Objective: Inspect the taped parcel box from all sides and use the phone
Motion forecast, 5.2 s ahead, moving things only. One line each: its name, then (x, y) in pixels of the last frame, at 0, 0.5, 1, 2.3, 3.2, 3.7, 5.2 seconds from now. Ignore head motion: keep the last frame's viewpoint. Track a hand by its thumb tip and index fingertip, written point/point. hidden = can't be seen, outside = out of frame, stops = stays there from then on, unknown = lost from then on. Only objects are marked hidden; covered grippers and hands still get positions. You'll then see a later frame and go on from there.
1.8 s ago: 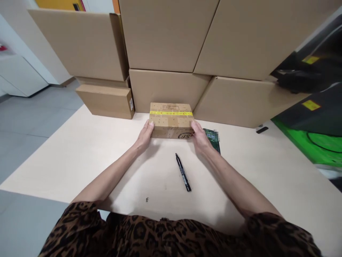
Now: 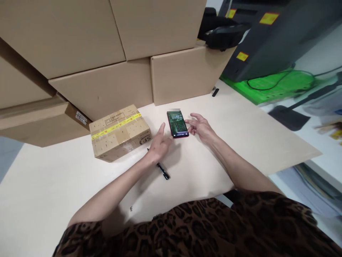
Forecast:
left hand: (172, 138)/(164, 123) (179, 131)/(175, 118) (181, 134)/(176, 117) (83, 148)/(76, 139) unknown
right hand: (187, 121)/(189, 115) (186, 121)/(187, 113) (190, 118)/(193, 112) (166, 125)/(168, 115) (187, 124)/(187, 113) (186, 122)/(186, 110) (152, 122)/(153, 115)

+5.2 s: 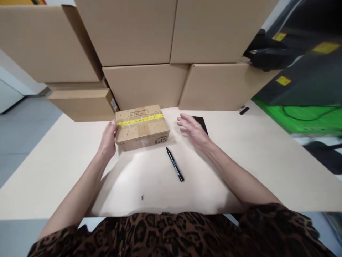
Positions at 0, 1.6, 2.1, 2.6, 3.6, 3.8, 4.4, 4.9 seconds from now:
small cardboard parcel with yellow tape: (142, 127) (146, 134) (159, 126) (148, 133) (150, 123) (154, 121) (151, 118) (153, 122)
left hand: (116, 120)/(119, 121) (110, 125)/(123, 122) (118, 144)/(134, 129) (113, 134)/(129, 123) (123, 135)/(125, 122) (131, 138)/(123, 123) (127, 134)/(124, 124) (124, 131)/(137, 130)
right hand: (179, 121)/(179, 115) (170, 152)/(170, 112) unknown

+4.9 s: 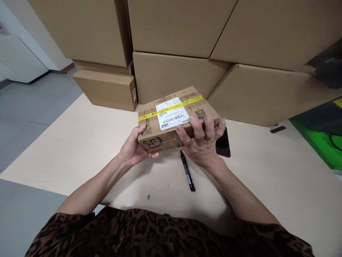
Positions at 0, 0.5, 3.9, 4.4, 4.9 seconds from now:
small cardboard parcel with yellow tape: (175, 120) (167, 132) (213, 120) (200, 123) (201, 122)
left hand: (145, 124)/(156, 125) (147, 148)/(142, 110) (180, 141)/(196, 105) (177, 111)/(176, 102) (183, 111)/(175, 91)
right hand: (182, 135)/(173, 130) (180, 142)/(184, 115) (242, 105)/(229, 105) (236, 106)/(215, 108) (240, 123)/(233, 98)

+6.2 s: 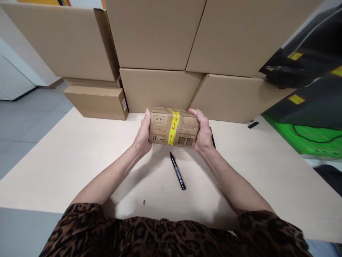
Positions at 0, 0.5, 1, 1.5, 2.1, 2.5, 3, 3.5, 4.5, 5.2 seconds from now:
small cardboard parcel with yellow tape: (174, 128) (167, 132) (168, 124) (164, 126) (169, 125) (172, 121) (169, 124) (165, 124) (169, 125) (170, 123)
right hand: (199, 111)/(190, 112) (178, 134)/(184, 123) (177, 119)/(179, 116) (171, 125)/(179, 116) (176, 123)/(184, 118) (181, 119)/(186, 116) (175, 123)/(184, 116) (170, 128)/(183, 115) (176, 121)/(180, 121) (177, 120)/(178, 123)

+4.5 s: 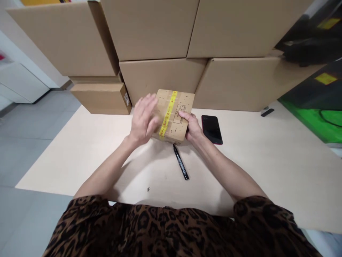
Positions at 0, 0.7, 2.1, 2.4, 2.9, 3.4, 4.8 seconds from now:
small cardboard parcel with yellow tape: (172, 116) (172, 114) (169, 113) (167, 113) (165, 107) (166, 107) (175, 119)
left hand: (160, 122)/(161, 101) (167, 141)/(168, 118) (164, 123)/(163, 111) (162, 123)/(161, 112) (157, 113)/(153, 109) (159, 112)/(158, 110) (151, 143)/(152, 128)
right hand: (178, 111)/(183, 112) (178, 110)/(180, 113) (176, 116)/(185, 109) (176, 115)/(184, 104) (165, 144)/(157, 128) (171, 132)/(157, 127) (186, 137)/(190, 115)

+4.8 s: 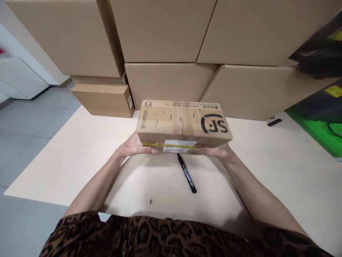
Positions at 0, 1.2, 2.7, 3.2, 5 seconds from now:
small cardboard parcel with yellow tape: (183, 126) (180, 118) (183, 136) (176, 146) (181, 131)
left hand: (156, 152)/(157, 134) (151, 132)/(152, 114) (163, 162)/(162, 132) (169, 180)/(167, 127) (164, 159)/(147, 107)
right hand: (195, 147)/(198, 122) (203, 124)/(194, 121) (196, 157)/(194, 109) (171, 167)/(187, 132) (191, 150)/(184, 123)

